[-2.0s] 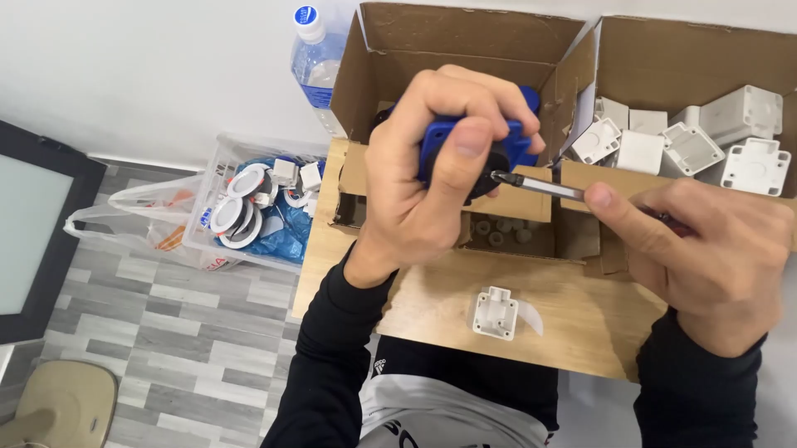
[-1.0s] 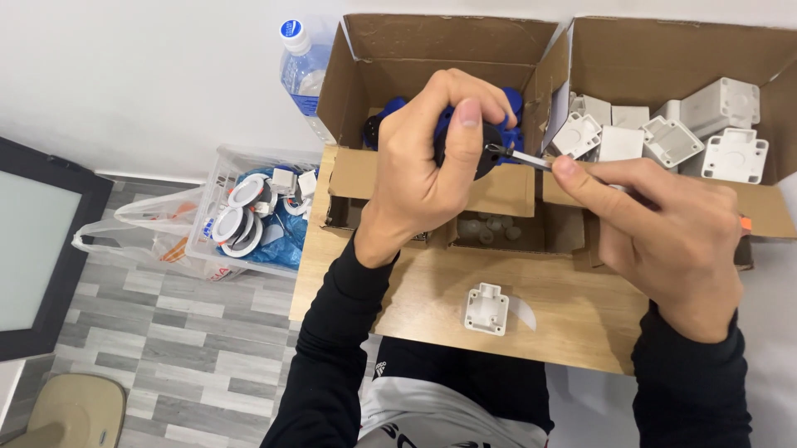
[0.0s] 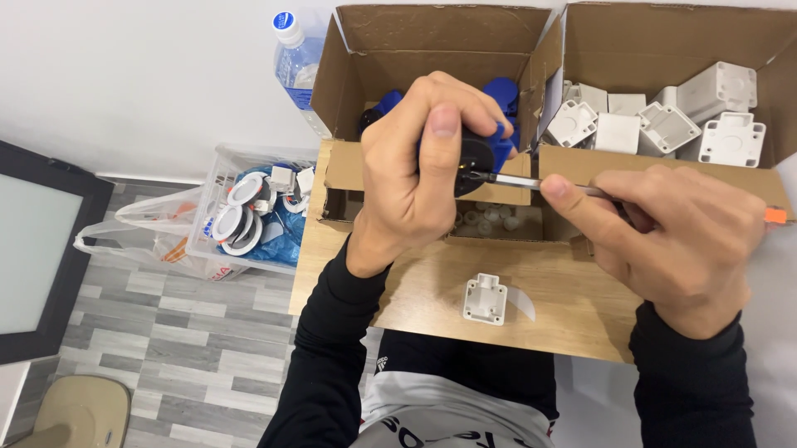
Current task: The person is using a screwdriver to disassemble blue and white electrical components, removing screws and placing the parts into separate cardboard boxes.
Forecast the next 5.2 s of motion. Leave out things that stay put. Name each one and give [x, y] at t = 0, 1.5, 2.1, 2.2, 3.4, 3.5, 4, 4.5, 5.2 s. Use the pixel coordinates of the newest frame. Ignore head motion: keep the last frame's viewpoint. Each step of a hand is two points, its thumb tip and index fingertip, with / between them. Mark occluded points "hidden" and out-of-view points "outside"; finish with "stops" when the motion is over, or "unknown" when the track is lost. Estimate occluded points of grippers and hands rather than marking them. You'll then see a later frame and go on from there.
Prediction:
blue socket with flip lid and black back: [473, 154] [457, 151] [422, 81] [419, 68] [538, 132] [542, 141] [536, 148] [512, 163] [512, 169]
orange-handled screwdriver: [610, 195] [583, 197] [589, 112] [618, 101] [596, 185] [607, 189] [708, 122] [597, 224] [684, 221]
left hand: [445, 109]/[490, 130] [421, 103]/[485, 129] [383, 68]/[426, 41] [444, 73]/[433, 31] [511, 97]/[555, 86] [504, 92]/[553, 93] [505, 90]/[530, 146] [481, 107]/[512, 141] [491, 127]/[505, 160]
right hand: [597, 162]/[547, 186] [619, 186]/[524, 186] [623, 114]/[606, 99] [639, 100]/[630, 81] [519, 146]/[555, 100] [510, 171]/[559, 112] [656, 100]/[624, 171] [493, 207]/[540, 144] [603, 215]/[553, 140]

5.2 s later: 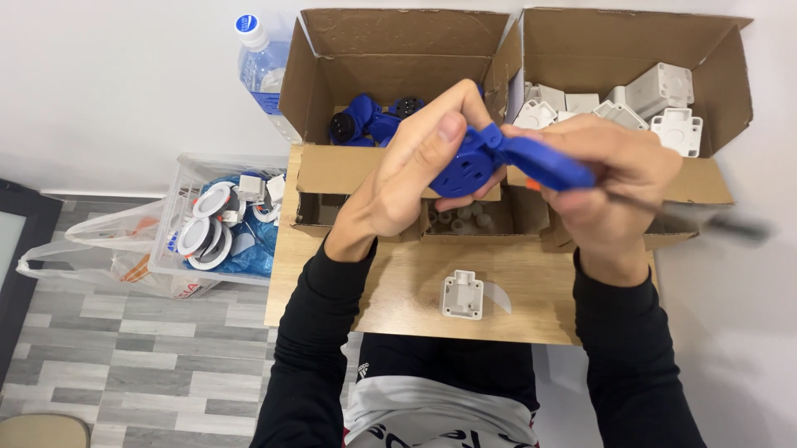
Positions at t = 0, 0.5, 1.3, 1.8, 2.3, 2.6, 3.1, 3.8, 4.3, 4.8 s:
blue socket with flip lid and black back: [483, 159] [490, 165] [505, 127] [494, 122] [398, 84] [393, 81] [387, 82] [426, 123] stops
orange-handled screwdriver: [641, 205] [545, 227] [589, 192] [574, 190] [495, 287] [449, 320] [459, 306] [544, 244] [583, 271] [593, 264]
white plastic socket housing: [462, 296] [462, 296] [462, 296] [462, 296] [462, 296] [456, 299] [447, 304] [504, 201] [527, 207] [530, 206]
left hand: [461, 119]/[475, 154] [473, 137]/[488, 140] [519, 163]/[513, 91] [502, 143]/[515, 84] [452, 100]/[403, 60] [360, 56]/[388, 53] [419, 102]/[391, 74] [498, 183]/[514, 133] [501, 211]/[551, 124] [500, 210]/[561, 125]
right hand: [570, 202]/[519, 135] [453, 209]/[508, 136] [529, 151]/[540, 95] [523, 129]/[529, 97] [511, 278]/[486, 281] [458, 326]/[453, 304] [468, 323]/[450, 286] [485, 242]/[514, 169] [493, 244]/[537, 168] [489, 237]/[548, 166]

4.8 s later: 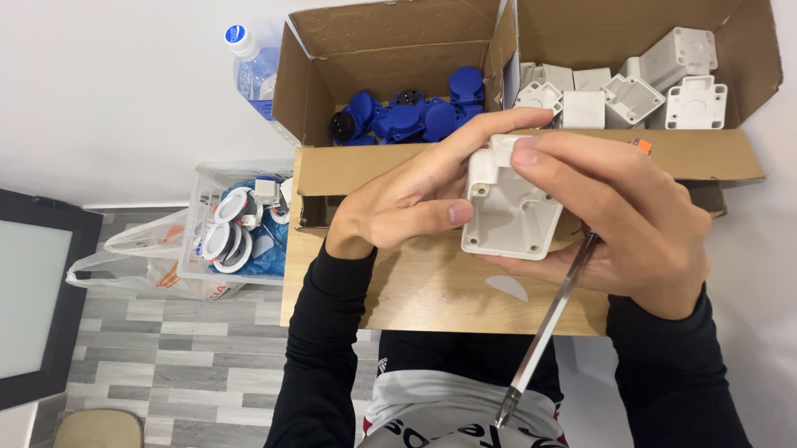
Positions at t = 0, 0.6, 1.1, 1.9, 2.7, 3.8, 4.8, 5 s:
orange-handled screwdriver: [580, 259] [623, 289] [571, 277] [574, 269] stops
white plastic socket housing: [512, 202] [457, 209] [447, 286] [470, 283] [463, 280] [443, 281] stops
thin translucent plastic piece: [507, 286] [507, 286] [507, 286] [507, 286] [535, 294] hidden [482, 275] [483, 276]
left hand: [475, 209]/[544, 113] [437, 250]/[460, 154] [455, 317]/[446, 266] [483, 312]/[464, 272] [480, 307]/[460, 270] [479, 302]/[453, 270] stops
right hand: [476, 234]/[527, 159] [600, 296]/[589, 242] [575, 275]/[553, 271] [536, 282]/[538, 277] [555, 297]/[546, 291] [465, 274]/[458, 273] stops

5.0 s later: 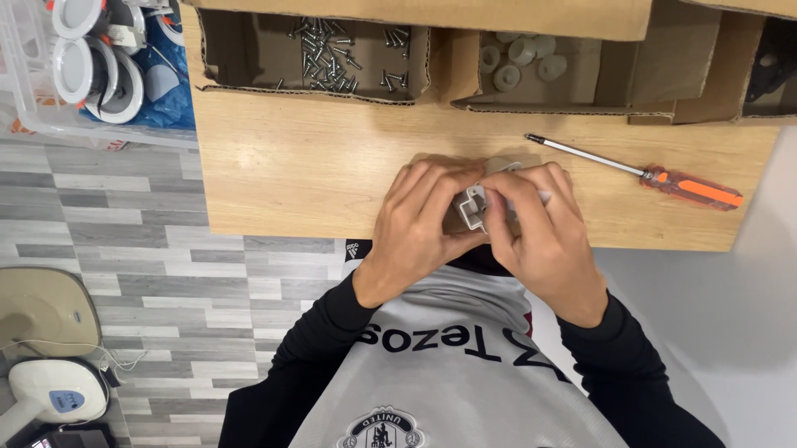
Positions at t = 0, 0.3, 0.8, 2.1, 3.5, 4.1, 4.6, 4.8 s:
thin translucent plastic piece: [538, 195] [541, 196] [536, 203] [497, 194] [551, 208] [546, 205] stops
right hand: [495, 186]/[484, 183] [500, 185]/[487, 180] [493, 190]/[482, 185] [509, 183]/[503, 182] [506, 216]/[495, 216] [503, 218]/[496, 217] [494, 223]/[493, 214] [496, 226]/[495, 221]

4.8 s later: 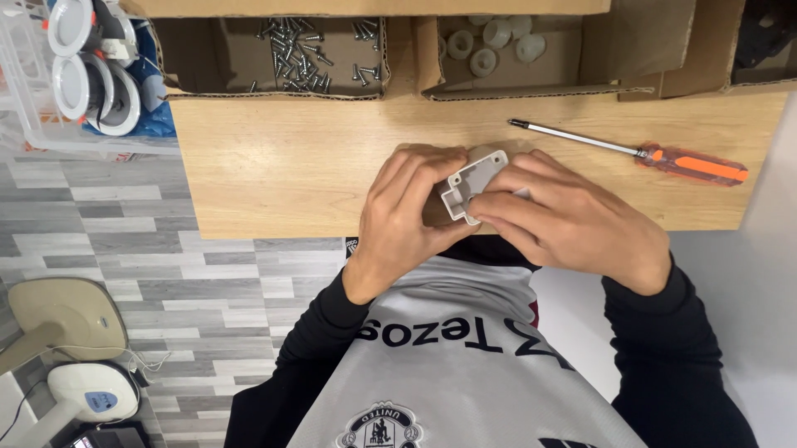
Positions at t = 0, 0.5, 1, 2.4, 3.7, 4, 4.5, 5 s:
white plastic socket housing: [474, 185] [474, 186] [474, 185] [487, 196] [483, 191] stops
thin translucent plastic piece: [519, 193] hidden hidden [569, 183] [559, 190] [561, 191] [565, 187] [498, 186]
right hand: [479, 216]/[478, 210] [493, 201]/[478, 215] [496, 208]/[477, 214] [524, 200]/[515, 196] [512, 198]/[502, 201] [512, 195]/[502, 197] [514, 192]/[504, 195] [517, 187]/[511, 187]

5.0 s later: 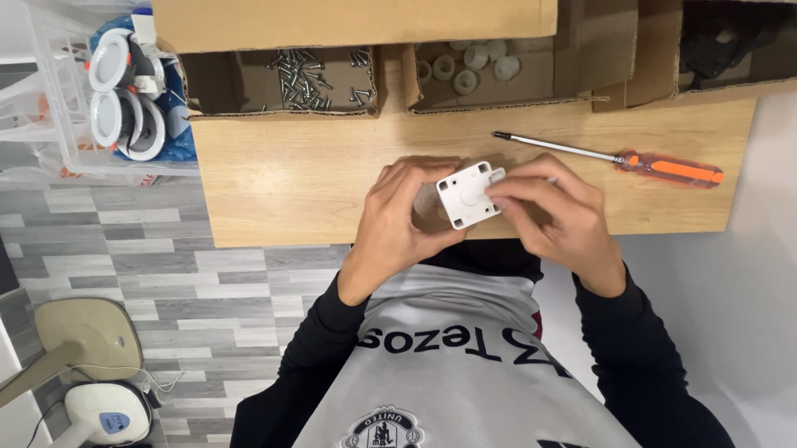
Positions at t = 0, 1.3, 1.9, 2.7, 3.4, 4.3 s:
thin translucent plastic piece: [479, 190] hidden [486, 185] [493, 182] [511, 161] hidden
left hand: [469, 222]/[452, 172] [471, 224]/[450, 174] [470, 224]/[451, 172] [472, 225]/[451, 174] [469, 229]/[443, 164] outside
right hand: [497, 191]/[491, 191] [462, 170]/[454, 171] [463, 174]/[455, 175] [469, 173]/[459, 175] [520, 157]/[518, 153] [497, 185]/[494, 179]

